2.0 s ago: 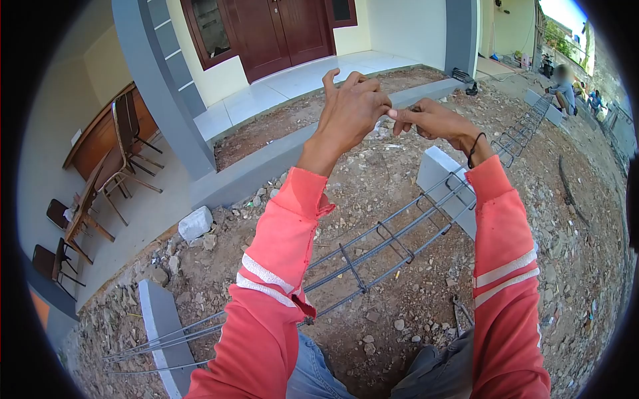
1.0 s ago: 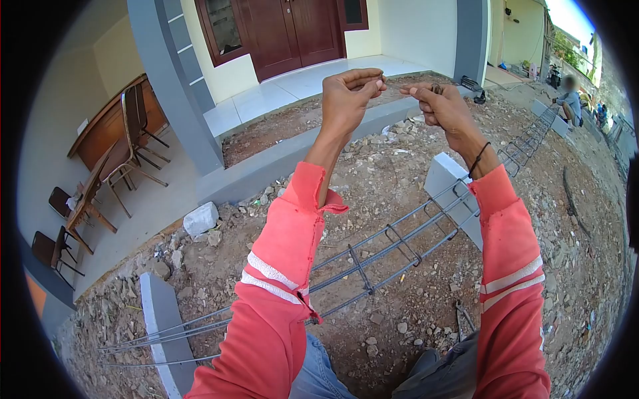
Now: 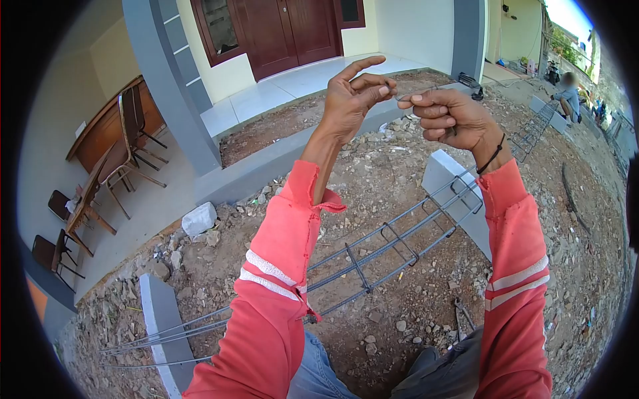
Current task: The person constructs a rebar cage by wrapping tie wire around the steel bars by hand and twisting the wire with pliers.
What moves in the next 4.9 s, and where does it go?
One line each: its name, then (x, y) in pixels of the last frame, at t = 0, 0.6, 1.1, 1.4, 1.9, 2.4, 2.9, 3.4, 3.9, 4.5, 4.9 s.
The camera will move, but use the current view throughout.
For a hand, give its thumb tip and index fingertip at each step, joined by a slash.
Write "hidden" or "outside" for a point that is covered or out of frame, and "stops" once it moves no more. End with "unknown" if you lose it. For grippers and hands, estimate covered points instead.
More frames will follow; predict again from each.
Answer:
bundle of thin tie wires: (450, 130) (436, 95) (416, 133) (413, 106) (402, 99) (441, 105) (408, 109) (424, 194) (428, 246) stops
short piece of tie wire: (395, 96) (387, 75) (384, 72) (368, 63) (391, 60) (403, 67) (393, 64) (365, 189) (348, 252) (342, 251) (342, 251)
left hand: (386, 85)/(379, 57) (372, 67)/(378, 51) (362, 64)/(373, 52) (345, 56)/(358, 43) (381, 48)/(385, 44) (391, 60)/(398, 49) (378, 56)/(382, 47) (365, 112)/(370, 101) (351, 246)/(350, 250) (346, 245)/(345, 247) (343, 245)/(341, 249)
right hand: (417, 93)/(399, 102) (412, 73)/(396, 77) (411, 74)/(390, 81) (400, 68)/(379, 69) (397, 58)/(397, 60) (416, 65)/(407, 79) (423, 73)/(415, 74) (419, 123)/(405, 136) (414, 250)/(424, 248) stops

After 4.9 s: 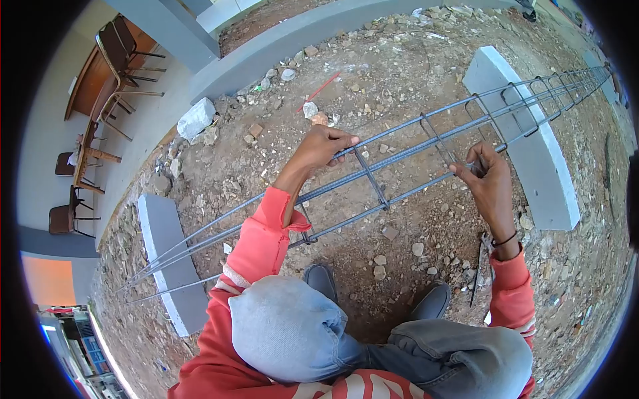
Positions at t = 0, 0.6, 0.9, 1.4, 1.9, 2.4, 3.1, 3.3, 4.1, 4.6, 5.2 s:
bundle of thin tie wires: (477, 168) (396, 151) hidden hidden hidden hidden (364, 129) (368, 122) (362, 130) (373, 116) (386, 151)
short piece of tie wire: (354, 148) (366, 143) (369, 144) (362, 151) (353, 143) (355, 145) (353, 136) (355, 138) (358, 139) (359, 137) (362, 145)
right hand: (454, 165)/(472, 167) (376, 153)/(386, 156) (372, 155)/(391, 174) (356, 159)/(367, 160) (360, 154)/(357, 150) (358, 152)/(359, 138) (359, 139)/(361, 125) (362, 133)/(364, 119) (364, 140)/(370, 141) (365, 119)/(370, 120) (374, 152)/(385, 147)

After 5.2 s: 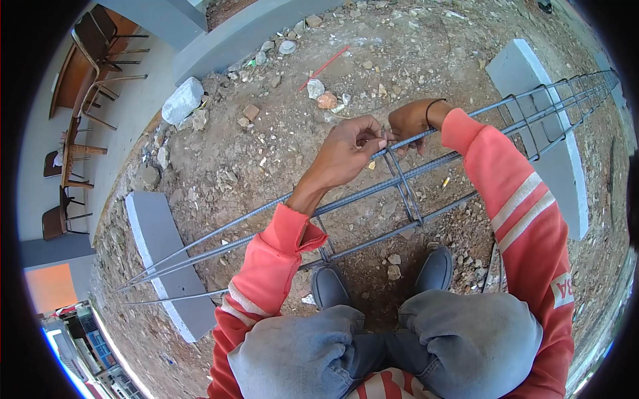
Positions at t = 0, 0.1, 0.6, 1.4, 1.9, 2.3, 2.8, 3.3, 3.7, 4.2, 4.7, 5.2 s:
bundle of thin tie wires: (411, 148) (412, 152) hidden hidden hidden hidden hidden (400, 110) (437, 116) (455, 165) stops
short piece of tie wire: (386, 141) (387, 142) (392, 144) (392, 146) (393, 142) (391, 144) (380, 133) (388, 124) (392, 112) (387, 138) (377, 118) (379, 135)
long-handled steel pliers: (494, 264) (494, 264) (494, 264) (494, 264) (494, 264) (494, 264) (494, 264) (494, 264) (494, 264) (494, 264) (495, 257) (503, 252)
left hand: (384, 141)/(379, 141) (383, 142)/(378, 142) (385, 141)/(379, 139) (386, 141)/(380, 141) (386, 140)/(383, 139) (387, 141)/(384, 136) (385, 139)/(385, 135) (395, 133)/(352, 97) (385, 121)/(353, 88) (384, 126)/(381, 107) (386, 115)/(373, 110) (389, 195)/(366, 171)
right hand: (397, 147)/(408, 141) (404, 148)/(420, 139) (423, 157)/(428, 155) (405, 180)/(411, 171) (409, 171)/(408, 159) (413, 157)/(417, 159) (382, 132)/(382, 124) (378, 114)/(375, 107) (405, 122)/(410, 116) (418, 72)/(427, 58) (489, 260)/(506, 248) (500, 258)/(513, 249)

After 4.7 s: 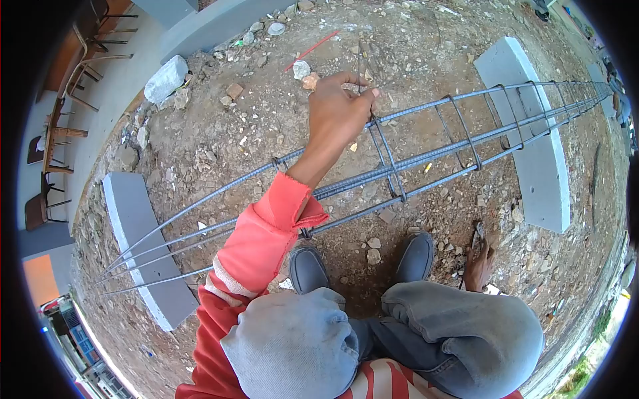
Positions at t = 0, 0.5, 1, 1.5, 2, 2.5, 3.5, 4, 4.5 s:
short piece of tie wire: (364, 95) (366, 109) hidden hidden hidden hidden hidden hidden hidden
long-handled steel pliers: (476, 244) (484, 240) (533, 159) (402, 45) (368, 60) (369, 71) (360, 71) (387, 88) (358, 56)
left hand: (374, 92)/(361, 87) (375, 167)/(350, 145) (397, 144)/(362, 131) (381, 140)/(371, 129) (383, 129)/(378, 124) (388, 128)/(385, 126) (385, 122)/(377, 125) (381, 124)/(370, 124) (380, 124)/(372, 120)
right hand: (470, 248)/(487, 237) (481, 247)/(494, 238) (564, 189)/(539, 154) (433, 42)/(402, 48) (403, 54)/(364, 67) (403, 59)/(363, 73) (378, 36)/(354, 51) (393, 64)/(386, 73) (396, 18)/(391, 41)

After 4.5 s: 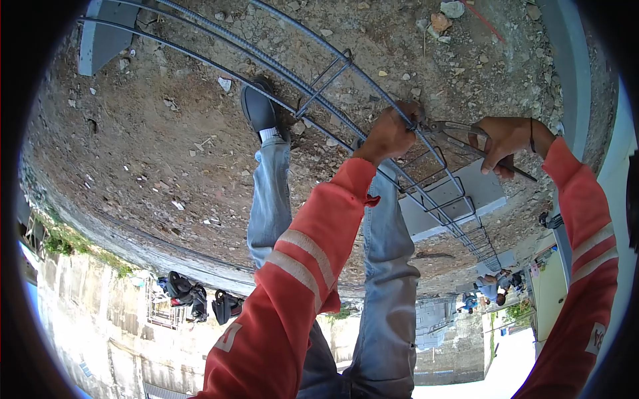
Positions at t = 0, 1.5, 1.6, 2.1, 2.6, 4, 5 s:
right hand: (493, 175)/(481, 151) (494, 184)/(492, 160) (504, 160)/(499, 131) (507, 144)/(498, 122) (505, 142)/(508, 136) (500, 184)/(504, 181) (498, 170)/(509, 170)

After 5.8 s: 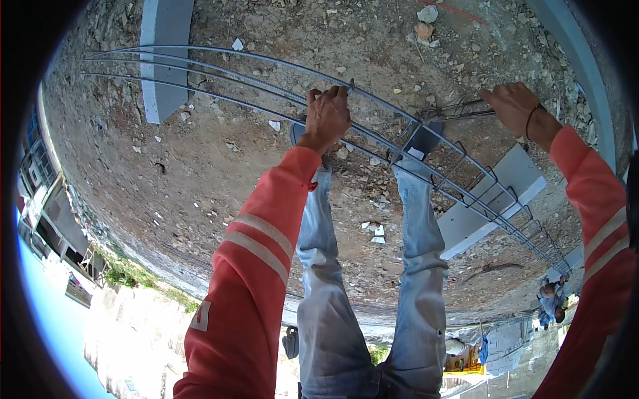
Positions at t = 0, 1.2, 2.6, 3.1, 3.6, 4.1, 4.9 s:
long-handled steel pliers: (464, 110) (463, 170) (498, 206) (503, 204) stops
left hand: (345, 108)/(341, 96) (386, 157)/(383, 147) (393, 217)/(399, 212) (459, 221)/(453, 215) unknown
right hand: (500, 107)/(491, 91) (466, 189)/(470, 190) (480, 224)/(485, 221) (433, 245)/(428, 242) (421, 250)/(410, 246) (428, 248)/(432, 242) (457, 255)/(451, 254)

